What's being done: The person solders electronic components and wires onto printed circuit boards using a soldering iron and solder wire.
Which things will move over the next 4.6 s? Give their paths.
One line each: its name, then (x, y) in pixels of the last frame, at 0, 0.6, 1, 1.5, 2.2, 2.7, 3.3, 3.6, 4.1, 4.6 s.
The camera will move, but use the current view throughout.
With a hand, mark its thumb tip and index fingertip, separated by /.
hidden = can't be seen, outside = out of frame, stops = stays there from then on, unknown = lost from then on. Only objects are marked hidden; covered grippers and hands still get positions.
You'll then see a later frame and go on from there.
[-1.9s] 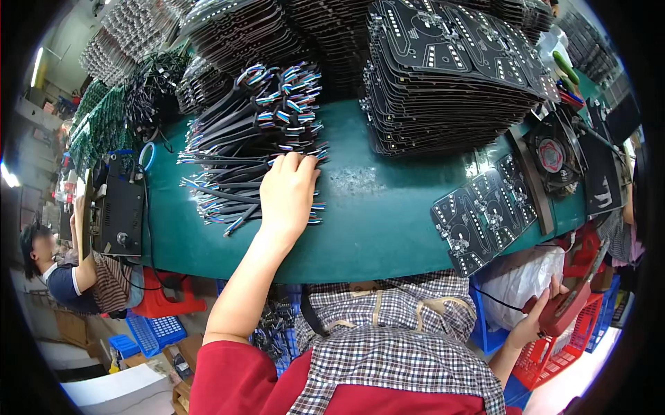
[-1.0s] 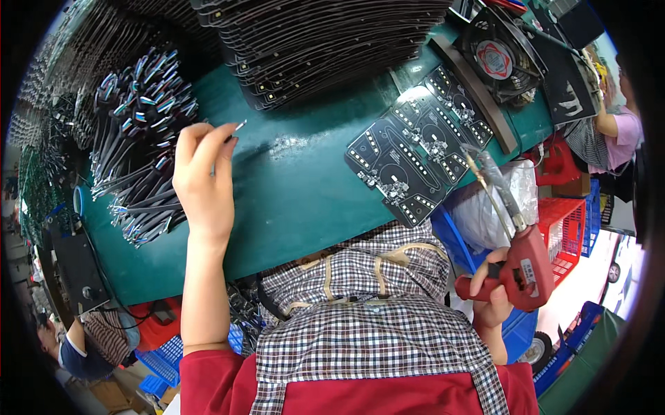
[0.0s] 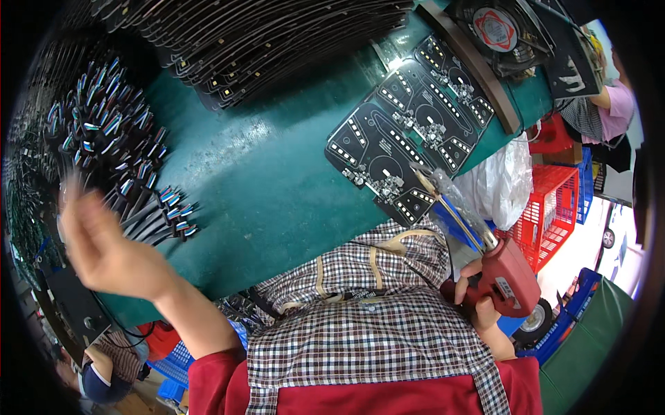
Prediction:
red soldering gun: (505, 270) (508, 270) (494, 277) (479, 275) (478, 275) (476, 274) (467, 280) (477, 279) (471, 278) (464, 281)
short black cable with colored wire ends: (73, 192) (68, 302) (288, 249) (289, 246) (289, 247) stops
short black cable with colored wire ends: (151, 261) (146, 273) stops
right hand: (484, 314)/(471, 257) (482, 308)/(472, 253) (475, 316)/(465, 256) (448, 310)/(450, 256) (445, 312)/(452, 250) (443, 309)/(447, 257) (428, 307)/(452, 257) (434, 307)/(457, 257) (432, 310)/(448, 260) (425, 308)/(438, 269)

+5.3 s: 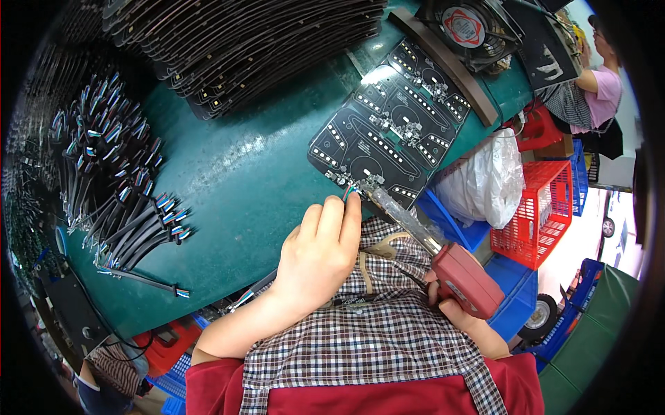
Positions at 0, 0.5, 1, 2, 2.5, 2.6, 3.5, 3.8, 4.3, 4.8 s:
red soldering gun: (462, 274) (452, 275) (468, 277) (460, 278) (453, 275) (462, 277) (502, 242) (507, 241) (495, 239) (501, 229)
short black cable with colored wire ends: (296, 259) (296, 260) (300, 255) (300, 256) (300, 254) (299, 255) (317, 243) stops
short black cable with colored wire ends: (142, 279) (142, 279) (142, 279) (142, 279) (142, 279) (142, 279) (152, 273) (168, 222) (335, 202) (313, 182)
left hand: (336, 232)/(353, 195) (341, 229)/(350, 196) (340, 227)/(354, 199) (344, 234)/(358, 202) (343, 231)/(360, 200) (343, 231)/(359, 200) (178, 274)/(173, 256) (184, 223)/(185, 204) (374, 178)/(386, 151) (355, 155)/(361, 137)
right hand: (431, 305)/(437, 262) (419, 308)/(437, 258) (428, 306)/(437, 262) (423, 308)/(437, 263) (424, 301)/(441, 256) (425, 304)/(441, 258) (483, 275)/(476, 233) (486, 268)/(476, 230) (471, 270)/(471, 218) (482, 261)/(474, 212)

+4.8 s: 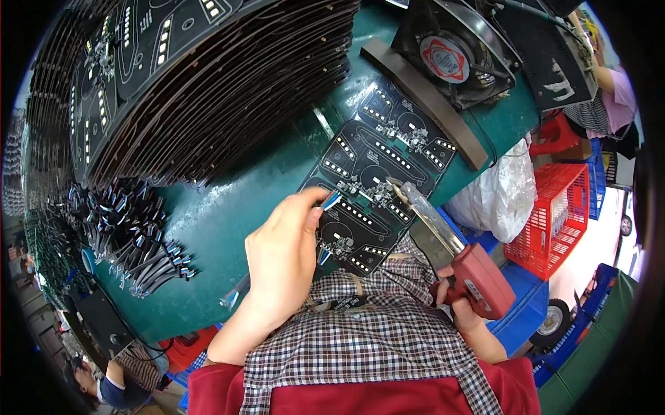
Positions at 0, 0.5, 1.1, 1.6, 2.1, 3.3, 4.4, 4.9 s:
red soldering gun: (478, 274) (474, 278) (464, 272) (461, 272) (467, 272) (457, 282) (472, 285) (492, 247)
short black cable with colored wire ends: (272, 254) (303, 257) (303, 261) (305, 261) (304, 260) (306, 261) (308, 258) (322, 251)
left hand: (321, 214)/(326, 198) (336, 239)/(359, 201) (337, 238)/(357, 198) (343, 236)/(353, 198) (340, 240)/(359, 199) (344, 234)/(361, 203) (347, 234)/(360, 203) (192, 278)/(188, 265)
right hand: (449, 306)/(456, 250) (442, 309)/(450, 253) (431, 302)/(443, 256) (428, 301)/(440, 259) (434, 300)/(442, 258) (425, 302)/(436, 272) (435, 314)/(439, 272) (473, 278)/(473, 242)

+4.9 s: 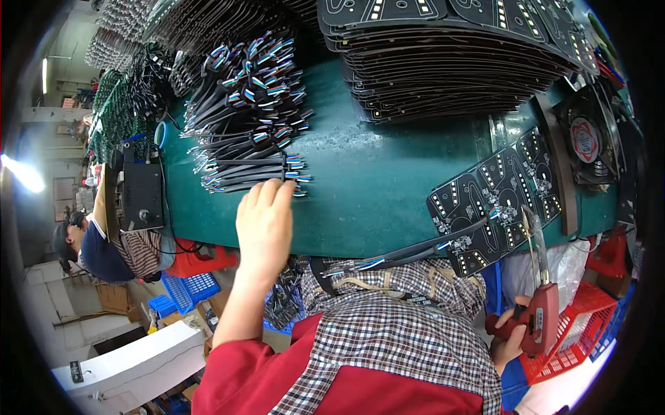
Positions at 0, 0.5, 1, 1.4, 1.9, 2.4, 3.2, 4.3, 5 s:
red soldering gun: (543, 309) (549, 311) (550, 309) (557, 305) (554, 297) (541, 298) (544, 298) (541, 301) (538, 309)
short black cable with colored wire ends: (249, 188) (256, 187) (235, 163) (476, 182) (478, 204) (480, 204) (474, 209) (474, 211) (472, 214)
left hand: (292, 199)/(298, 185) (279, 209)/(291, 192) (242, 159)/(249, 146) (505, 196)/(528, 184) (495, 211)/(518, 187) (498, 210)/(521, 185) (494, 214)/(521, 190) stops
right hand: (520, 327)/(530, 299) (527, 326)/(535, 298) (527, 325)/(534, 291) (536, 321)/(542, 285) (531, 314)/(546, 275) (514, 313)/(532, 277) (519, 310)/(536, 276) (517, 313)/(533, 279) (510, 315)/(532, 285)

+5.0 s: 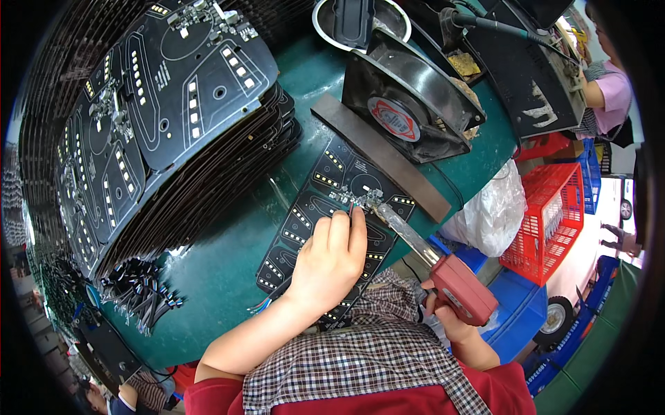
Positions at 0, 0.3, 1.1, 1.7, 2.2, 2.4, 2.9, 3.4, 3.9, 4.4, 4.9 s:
red soldering gun: (458, 284) (454, 280) (452, 283) (514, 282) (434, 191) (491, 192) (469, 172) (472, 184) (465, 176) (461, 183) (463, 186)
black circuit board panel: (341, 233) (341, 233) (341, 233) (341, 233) (329, 232) (309, 303) (224, 381) (226, 329) stops
black circuit board panel: (135, 109) (135, 109) (135, 109) (135, 109) (135, 109) (135, 109) (135, 109) (135, 109) (144, 113) (205, 348) (347, 310)
short black cable with colored wire ends: (308, 266) (307, 263) (308, 264) (304, 266) (261, 312) (246, 328) hidden hidden hidden hidden hidden
left hand: (342, 243)/(356, 209) (345, 243)/(357, 210) (346, 244)/(359, 211) (344, 237)/(354, 206) (328, 283)/(342, 257) (325, 331)/(342, 309) (222, 381)/(223, 379) (250, 339)/(249, 334) (159, 212)/(112, 181) (164, 366)/(159, 365) (268, 313)/(279, 306)
right hand: (425, 309)/(438, 265) (424, 307)/(435, 263) (423, 310)/(435, 266) (464, 331)/(480, 265) (416, 202)/(455, 188) (446, 197)/(505, 177) (436, 180)/(493, 164) (445, 186)/(494, 179) (438, 181)/(488, 172) (435, 187)/(485, 176) (431, 190)/(488, 181)

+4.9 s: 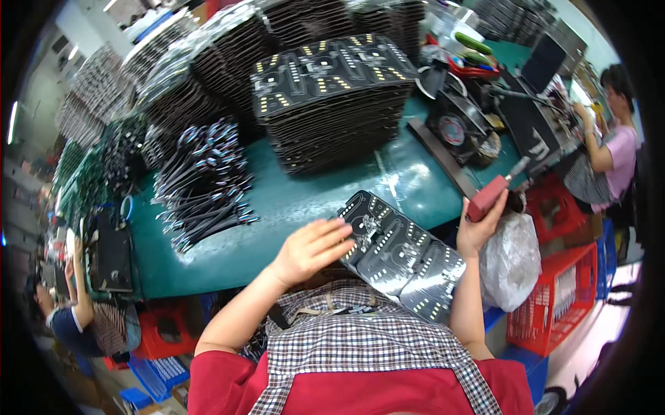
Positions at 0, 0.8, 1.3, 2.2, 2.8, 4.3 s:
red soldering gun: (489, 195) (498, 188) (498, 195) (497, 206) (499, 204) (485, 300)
black circuit board panel: (400, 256) (382, 222) (379, 196) (407, 194) (411, 201) (409, 206)
left hand: (332, 249)/(347, 241) (363, 277)/(382, 261) (372, 261)/(383, 226) (405, 252)/(422, 225) (411, 263)/(426, 236) (335, 247)/(351, 230)
right hand: (468, 200)/(505, 190) (481, 188)/(513, 181) (476, 184)/(502, 164) (469, 208)/(509, 201) (476, 203)/(515, 194) (455, 323)/(461, 295)

